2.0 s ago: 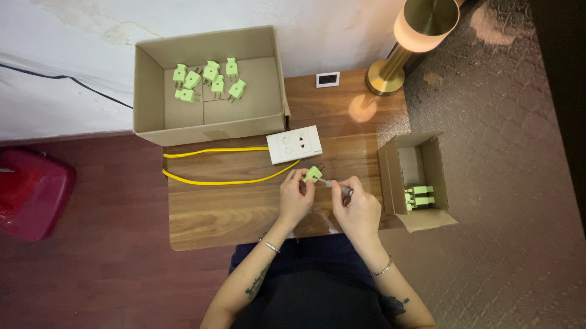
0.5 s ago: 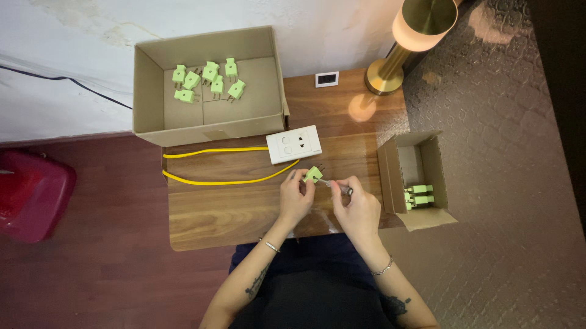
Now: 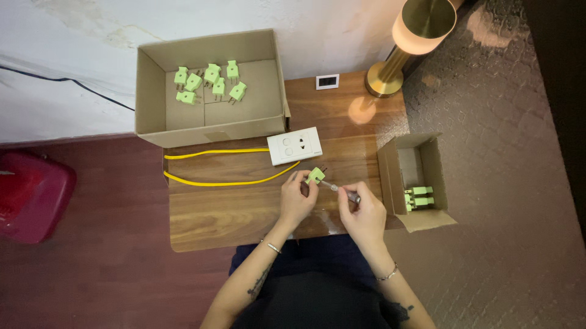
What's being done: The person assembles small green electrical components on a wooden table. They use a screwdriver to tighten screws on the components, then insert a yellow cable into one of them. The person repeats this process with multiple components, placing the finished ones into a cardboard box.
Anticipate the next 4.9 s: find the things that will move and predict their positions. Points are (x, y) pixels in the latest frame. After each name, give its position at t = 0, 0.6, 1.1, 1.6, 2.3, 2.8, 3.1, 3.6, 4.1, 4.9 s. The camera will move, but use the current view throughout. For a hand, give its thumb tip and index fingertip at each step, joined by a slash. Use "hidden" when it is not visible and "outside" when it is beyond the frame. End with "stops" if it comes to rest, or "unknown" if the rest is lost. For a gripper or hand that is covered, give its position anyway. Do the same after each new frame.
light green electrical plug: (316, 175) (314, 175) (340, 177) hidden hidden hidden hidden (405, 188) stops
clear-handled screwdriver: (339, 189) (339, 164) (334, 158) (337, 164) (339, 163) (338, 164) (333, 162) (333, 165) stops
light green electrical plug: (237, 90) (237, 90) (237, 90) (237, 90) (237, 90) (237, 90) (237, 90) (244, 85) (251, 80) (309, 175)
left hand: (313, 182)/(312, 176) (311, 183)/(311, 176) (345, 185)/(341, 176) (412, 184)/(420, 180) (414, 184)/(412, 181) (418, 182)/(413, 180) (412, 180)/(410, 176) (231, 94)/(231, 91) (248, 90)/(242, 82) (312, 184)/(313, 168)
right hand: (342, 192)/(344, 192) (341, 173)/(346, 174) (334, 178)/(342, 167) (335, 173)/(342, 168) (339, 171)/(344, 165) (338, 172)/(344, 164) (333, 172)/(340, 163) (335, 176)/(340, 170) stops

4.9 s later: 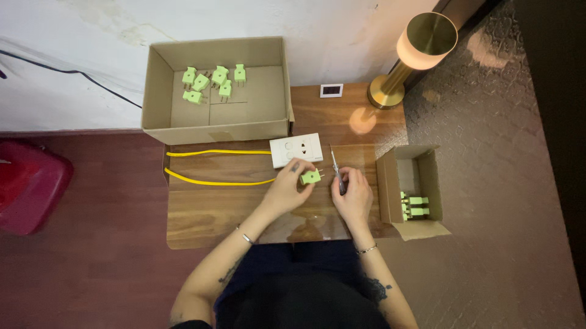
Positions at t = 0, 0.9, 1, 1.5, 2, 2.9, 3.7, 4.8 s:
clear-handled screwdriver: (337, 170) (336, 170) (336, 169) (335, 167) (336, 171) (335, 175) (329, 172) (323, 174)
right hand: (336, 181)/(341, 174) (336, 181)/(341, 173) (337, 181)/(342, 172) (341, 178)/(344, 173) (337, 180)/(344, 178) (329, 173)/(337, 173) (318, 172)/(327, 166) (322, 176)/(316, 174)

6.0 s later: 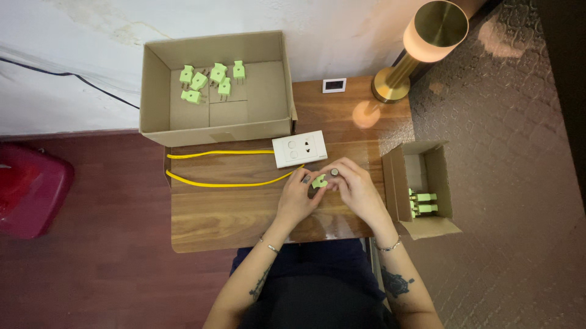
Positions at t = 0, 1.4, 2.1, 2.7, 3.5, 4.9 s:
right hand: (333, 176)/(322, 173) (328, 174)/(332, 166) (320, 188)/(324, 172) (324, 184)/(322, 163) (331, 178)/(321, 167) (326, 180)/(321, 175)

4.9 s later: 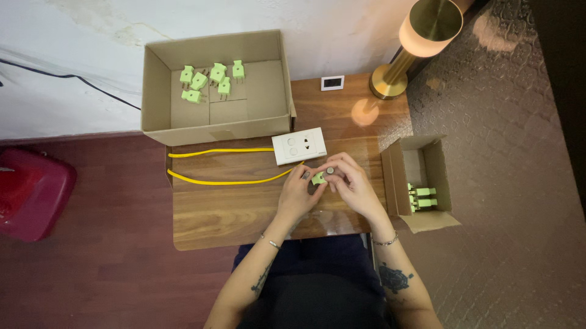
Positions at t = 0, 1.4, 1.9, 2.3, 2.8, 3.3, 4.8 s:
right hand: (325, 175)/(320, 170) (319, 179)/(324, 170) (320, 178)/(320, 157) (319, 179)/(322, 171) (318, 180)/(322, 159) (326, 172)/(317, 162) (319, 177)/(323, 168)

